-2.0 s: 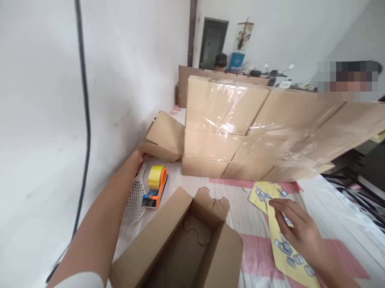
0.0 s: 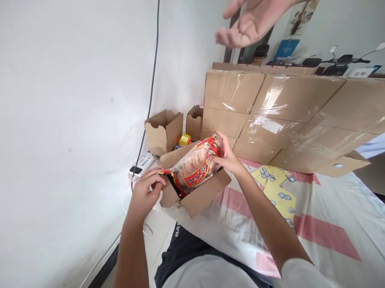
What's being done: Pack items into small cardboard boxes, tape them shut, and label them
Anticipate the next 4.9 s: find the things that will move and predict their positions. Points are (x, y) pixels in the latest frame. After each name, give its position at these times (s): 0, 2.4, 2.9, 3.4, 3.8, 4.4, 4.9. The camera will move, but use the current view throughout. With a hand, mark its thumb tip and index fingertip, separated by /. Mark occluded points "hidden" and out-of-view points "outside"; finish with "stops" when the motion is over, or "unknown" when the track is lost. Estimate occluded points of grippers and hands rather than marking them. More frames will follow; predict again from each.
small cardboard box with shiny tape on its flaps: (194, 182) (219, 180) (219, 186) (222, 196) (220, 196) (217, 188) (217, 201)
red and clear snack bag: (196, 166) (222, 173) stops
small plain cardboard box: (164, 132) (158, 106) (176, 95) (182, 105) (185, 111) stops
orange tape dispenser with yellow roll: (184, 142) (184, 142) (184, 142) (184, 142) (184, 142) (180, 152) (181, 158)
left hand: (161, 180)/(166, 185) (153, 128)/(124, 127) (179, 115)/(157, 98) unknown
right hand: (209, 156)/(214, 132) (247, 179)/(258, 170) (244, 178)/(253, 169) (243, 178)/(249, 170) (243, 177)/(250, 169) (245, 177)/(249, 169) (280, 183)/(274, 178)

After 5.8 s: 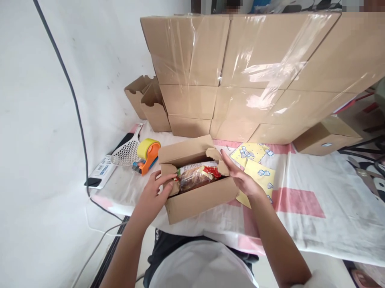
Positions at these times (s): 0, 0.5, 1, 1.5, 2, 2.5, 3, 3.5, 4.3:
small cardboard box with shiny tape on its flaps: (196, 178) (194, 169) (194, 167) (195, 164) (198, 169) (198, 170) stops
orange tape dispenser with yellow roll: (147, 156) (147, 156) (147, 156) (147, 156) (147, 156) (147, 156) (147, 156) (149, 152) (141, 193)
left hand: (171, 181)/(176, 175) (168, 178)/(175, 169) (159, 176)/(168, 161) (172, 170)/(157, 152) (188, 179)/(189, 162) (195, 176)/(193, 161) (201, 189)/(198, 171) (153, 161)/(141, 155) (149, 204)/(133, 202)
right hand: (229, 172)/(221, 150) (216, 179)/(225, 147) (226, 162)/(222, 146) (220, 158)/(218, 143) (220, 166)/(214, 158) (220, 166)/(212, 158) (215, 192)/(215, 165) (213, 189)/(221, 159) (136, 188)/(128, 189)

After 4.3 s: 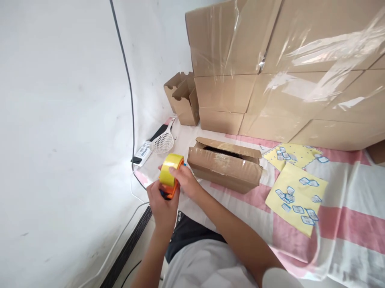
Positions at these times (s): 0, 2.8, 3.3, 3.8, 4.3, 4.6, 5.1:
orange tape dispenser with yellow roll: (171, 174) (168, 173) (169, 173) (169, 180) (176, 149) stops
strip of clear tape: hidden (178, 212) (176, 213) (168, 221) (169, 230) (167, 228) (176, 222)
left hand: (176, 185)/(164, 180) (180, 223)/(179, 224) (175, 221)/(176, 219) (171, 218)/(171, 222) (165, 224)/(166, 224) (163, 221)/(164, 222) (166, 227)/(171, 228)
right hand: (168, 167)/(161, 168) (158, 172)/(162, 168) (161, 158)/(162, 164) (159, 157)/(158, 167) (170, 142)/(170, 142) (174, 140)/(175, 140) (170, 203)/(172, 220)

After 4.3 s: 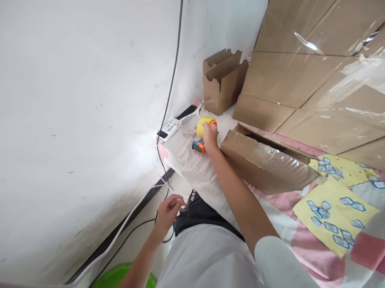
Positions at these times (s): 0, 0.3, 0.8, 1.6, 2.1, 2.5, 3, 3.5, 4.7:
strip of clear tape: (185, 206) (185, 203) (197, 201) (213, 198) (259, 171) (267, 152) (263, 155) stops
left hand: (183, 199)/(182, 200) (183, 196)/(182, 197) (188, 202)/(191, 204) (206, 197)/(206, 196) (247, 178)/(243, 183) (259, 158)/(252, 155) (255, 155)/(243, 148) (249, 157)/(238, 151) (249, 180)/(263, 163)
right hand: (203, 124)/(202, 123) (207, 123)/(207, 123) (196, 182)/(194, 198) (222, 191)/(223, 202) (279, 164)/(295, 184) (279, 135)/(297, 148) (270, 143)/(287, 148) (265, 141)/(275, 143) (264, 136)/(270, 147)

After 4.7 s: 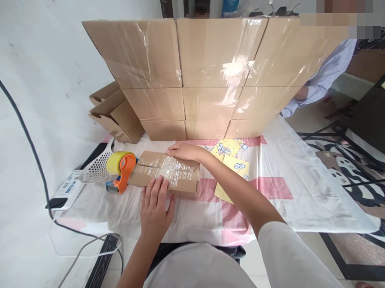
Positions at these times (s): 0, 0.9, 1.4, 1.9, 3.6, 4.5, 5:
small cardboard box with shiny tape on its flaps: (167, 174) (235, 161) (295, 128) hidden hidden hidden hidden
small plain cardboard box: (118, 118) (118, 118) (118, 118) (118, 118) (189, 171) hidden hidden
purple tissue pack: hidden hidden hidden hidden (97, 116) (104, 108) (108, 104)
left hand: (171, 195)/(167, 179) (175, 209)/(180, 196) (176, 210)/(185, 196) (157, 190)/(166, 184) (140, 209)/(141, 210) unknown
right hand: (162, 153)/(173, 158) (249, 192)/(285, 164) (286, 140)/(324, 132) (270, 133)/(286, 120) (204, 187)/(209, 185) unknown

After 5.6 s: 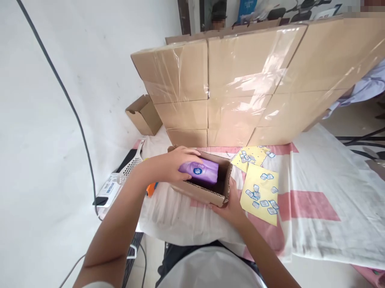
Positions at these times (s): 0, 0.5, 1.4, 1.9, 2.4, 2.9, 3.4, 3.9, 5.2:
small plain cardboard box: (202, 178) (192, 180) (194, 181) (193, 179) (195, 182) (198, 186) (198, 185) (199, 169) (198, 168)
orange tape dispenser with yellow roll: (150, 189) (150, 189) (150, 189) (150, 189) (150, 189) (150, 189) (150, 189) hidden (160, 202)
purple tissue pack: (200, 170) (194, 187) stops
left hand: (190, 172)/(203, 164) (164, 181)/(158, 164) (170, 193)/(166, 180) (174, 182)/(162, 165) (179, 184)/(182, 163) (196, 188)/(200, 174) (185, 187)/(184, 170) unknown
right hand: (209, 202)/(226, 173) (222, 208)/(229, 182) (224, 189)/(215, 176) (220, 178)/(216, 173) (230, 175)/(225, 163) (223, 190)/(221, 181) (212, 203)/(214, 180) (206, 188)/(210, 171) (157, 186)/(153, 195)

